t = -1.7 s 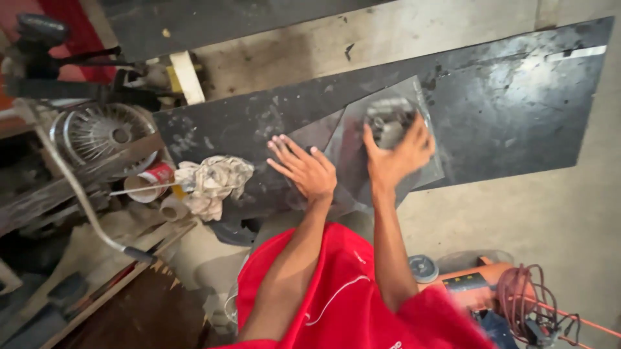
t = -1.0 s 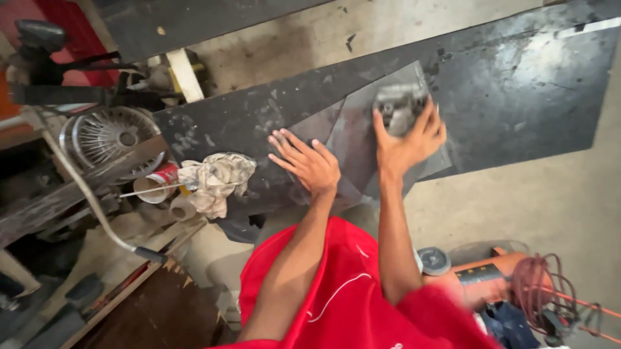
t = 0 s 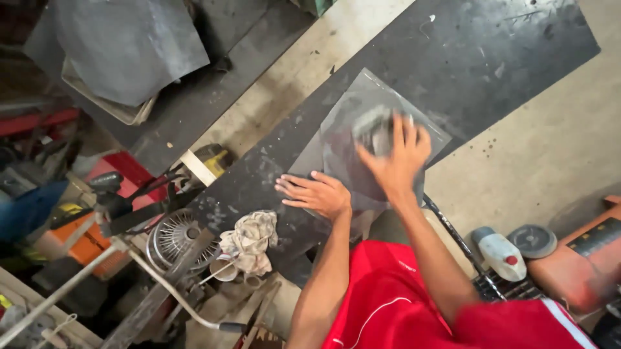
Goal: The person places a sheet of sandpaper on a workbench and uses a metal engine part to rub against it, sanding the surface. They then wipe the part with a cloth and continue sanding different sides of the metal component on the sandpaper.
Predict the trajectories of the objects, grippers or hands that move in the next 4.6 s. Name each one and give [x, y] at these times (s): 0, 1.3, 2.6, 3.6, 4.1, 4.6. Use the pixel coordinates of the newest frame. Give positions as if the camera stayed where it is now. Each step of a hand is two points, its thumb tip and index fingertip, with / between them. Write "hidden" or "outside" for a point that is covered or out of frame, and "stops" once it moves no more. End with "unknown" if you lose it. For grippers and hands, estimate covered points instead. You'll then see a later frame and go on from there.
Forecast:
finned metal cylinder head: [378, 132] [365, 159] [346, 145] [348, 128] [373, 156] [360, 114]
right hand: [350, 141]/[388, 108] [349, 169]/[378, 135] [335, 170]/[360, 133] [332, 159]/[357, 120] [354, 163]/[380, 123] [337, 148]/[361, 109]

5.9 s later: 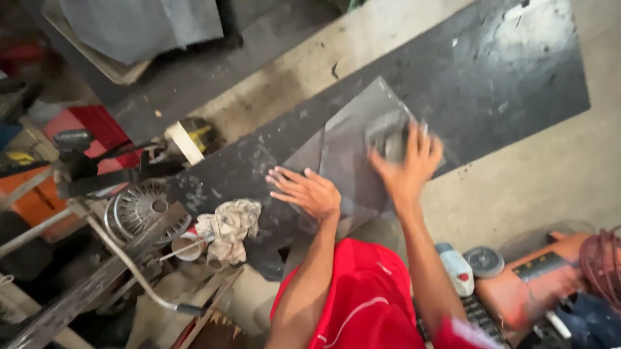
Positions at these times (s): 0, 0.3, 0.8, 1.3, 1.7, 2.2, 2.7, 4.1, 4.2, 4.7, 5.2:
finned metal cylinder head: [392, 140] [388, 162] [375, 118] [376, 169] [387, 147] [355, 153] [385, 151] [382, 127] [366, 135] [364, 176] [447, 192]
left hand: [307, 169]/[279, 166] [308, 169]/[280, 166] [310, 167]/[282, 164] [307, 168]/[279, 165] [308, 168]/[280, 166] [307, 168]/[279, 165] [307, 168]/[279, 165] [307, 168]/[280, 165] [308, 168]/[280, 165] [306, 169]/[278, 167] [296, 179]/[269, 171]
right hand: [364, 144]/[404, 115] [364, 161]/[402, 130] [345, 146]/[382, 116] [357, 169]/[391, 137] [359, 147]/[397, 117] [338, 176]/[366, 141] [356, 151]/[393, 121] [352, 142]/[389, 108] [342, 166]/[371, 130] [354, 196]/[383, 158] [467, 215]/[449, 193]

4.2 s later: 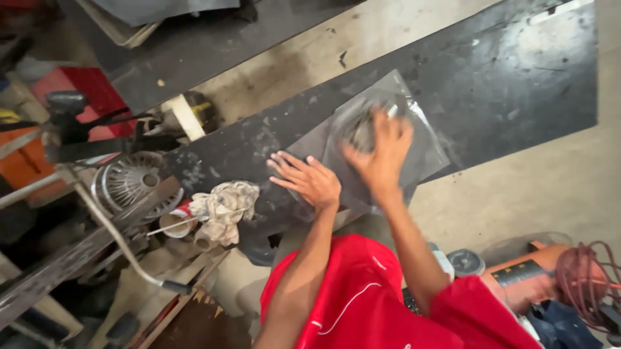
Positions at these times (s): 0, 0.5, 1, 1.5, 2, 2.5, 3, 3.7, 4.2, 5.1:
finned metal cylinder head: [367, 129] [362, 170] [440, 190] [398, 196] [371, 212] [398, 201] [373, 213] [371, 215] [365, 220] [347, 211]
dirty beige rag: [224, 208] [224, 208] [224, 208] [215, 209] [332, 218] [336, 294] [248, 216] [256, 231] [250, 237] [289, 257]
left hand: [306, 159]/[278, 154] [304, 161]/[276, 156] [293, 170]/[266, 160] [197, 206]/[184, 204] [367, 239]/[350, 232] [327, 290]/[316, 292] [266, 238]/[232, 206] [266, 228]/[245, 230] [268, 225]/[239, 219] [306, 258]/[288, 250]
right hand: [341, 159]/[372, 124] [351, 190]/[383, 154] [458, 215]/[443, 191] [435, 206]/[414, 182] [414, 186]/[376, 155] [405, 179]/[348, 153] [383, 180]/[326, 160] [380, 180]/[319, 162] [373, 187]/[310, 171] [379, 206]/[308, 181]

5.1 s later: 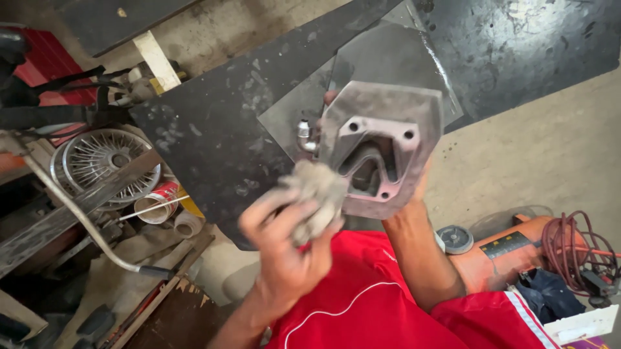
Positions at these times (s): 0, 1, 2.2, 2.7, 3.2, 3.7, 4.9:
finned metal cylinder head: [378, 150] [433, 133] [445, 129] [420, 125] [387, 81] [371, 121] [404, 123]
dirty beige rag: [312, 199] [319, 215] [206, 165] stops
left hand: [333, 202]/[313, 189] [307, 229]/[311, 217] [279, 136]/[248, 131] [304, 117]/[269, 124] stops
right hand: [422, 139]/[328, 116] [442, 106]/[384, 85] [510, 121]/[463, 89] [380, 146]/[437, 101] [352, 104]/[384, 65] [350, 136]/[370, 107] [378, 117]/[402, 89]

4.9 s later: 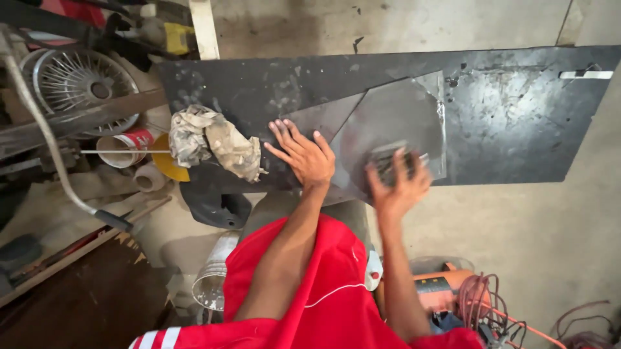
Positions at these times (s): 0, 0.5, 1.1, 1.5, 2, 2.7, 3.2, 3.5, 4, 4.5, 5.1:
finned metal cylinder head: [395, 165] [409, 115] [387, 168] [400, 161] [403, 113] [406, 110] [408, 136] [413, 132] stops
left hand: [314, 132]/[285, 122] [312, 132]/[285, 121] [312, 131]/[286, 121] [312, 130]/[285, 120] [311, 128]/[285, 119] [309, 130]/[283, 120] [309, 150]/[297, 131] [355, 177]/[352, 149] [363, 176]/[362, 146] [348, 171]/[334, 143] [355, 154]/[339, 135]
right hand: [375, 152]/[403, 137] [370, 126]/[400, 110] [369, 158]/[396, 141] [377, 146]/[405, 130] [363, 134]/[387, 116] [371, 121]/[399, 101] [386, 134]/[425, 113] [387, 129]/[430, 111] stops

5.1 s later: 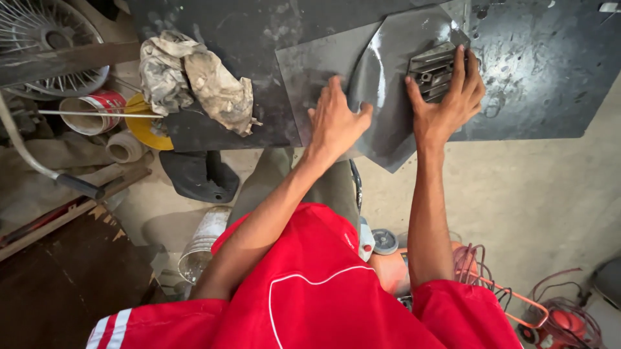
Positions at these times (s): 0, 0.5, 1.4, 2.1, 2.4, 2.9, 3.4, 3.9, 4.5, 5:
finned metal cylinder head: [437, 73] [442, 59] [433, 73] [412, 95] [370, 115] [367, 105] [372, 117] [377, 124] stops
gray sandpaper sheet: [403, 87] [426, 87] [395, 90] [402, 86] [397, 85] [397, 85] [397, 85] [397, 85] [395, 93] [397, 91]
left hand: [369, 105]/[349, 85] [407, 162]/[429, 124] [349, 151]/[354, 123] [337, 58]/[302, 34] [341, 62]/[302, 32] [330, 65]/[303, 39] [327, 67]/[304, 40] [368, 54]/[373, 26] [404, 29]/[404, 12] [408, 26]/[404, 14]
right hand: [407, 75]/[461, 49] [438, 75]/[460, 49] [397, 77]/[447, 50] [381, 99]/[420, 69] [350, 127]/[383, 94] [344, 123]/[385, 89] [350, 131]/[391, 97] [436, 153]/[448, 152] [432, 149]/[449, 154] [312, 177]/[321, 157]

